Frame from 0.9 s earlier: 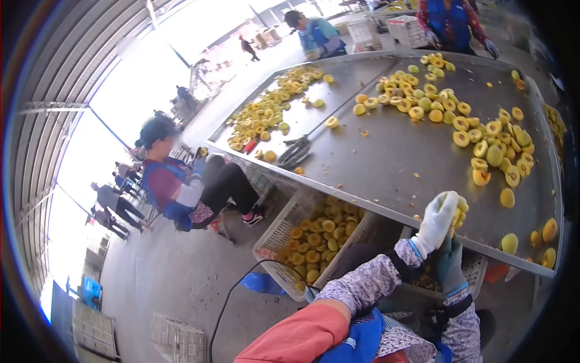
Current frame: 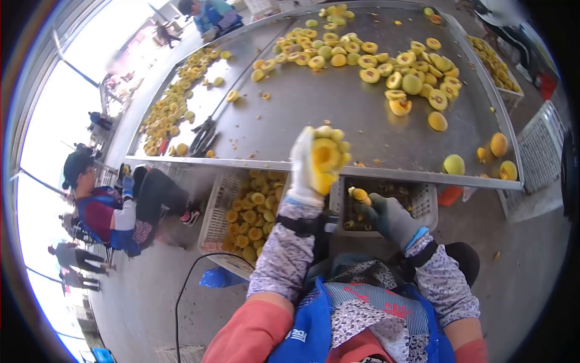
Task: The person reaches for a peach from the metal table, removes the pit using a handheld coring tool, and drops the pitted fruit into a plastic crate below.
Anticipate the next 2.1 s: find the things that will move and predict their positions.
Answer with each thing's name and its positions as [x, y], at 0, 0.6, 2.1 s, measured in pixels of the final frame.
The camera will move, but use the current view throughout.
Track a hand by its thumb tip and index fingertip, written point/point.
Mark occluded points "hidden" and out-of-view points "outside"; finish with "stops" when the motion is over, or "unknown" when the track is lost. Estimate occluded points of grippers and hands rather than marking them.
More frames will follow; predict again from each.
yellow peach half: [438, 121] [438, 121] [378, 143]
handheld coring tool: [360, 195] [403, 191] [397, 197]
left hand: [307, 131]/[326, 134] [417, 136]/[418, 113] [368, 121]/[389, 132]
right hand: [366, 207]/[369, 205] [410, 201]/[411, 200] [398, 183]/[386, 206]

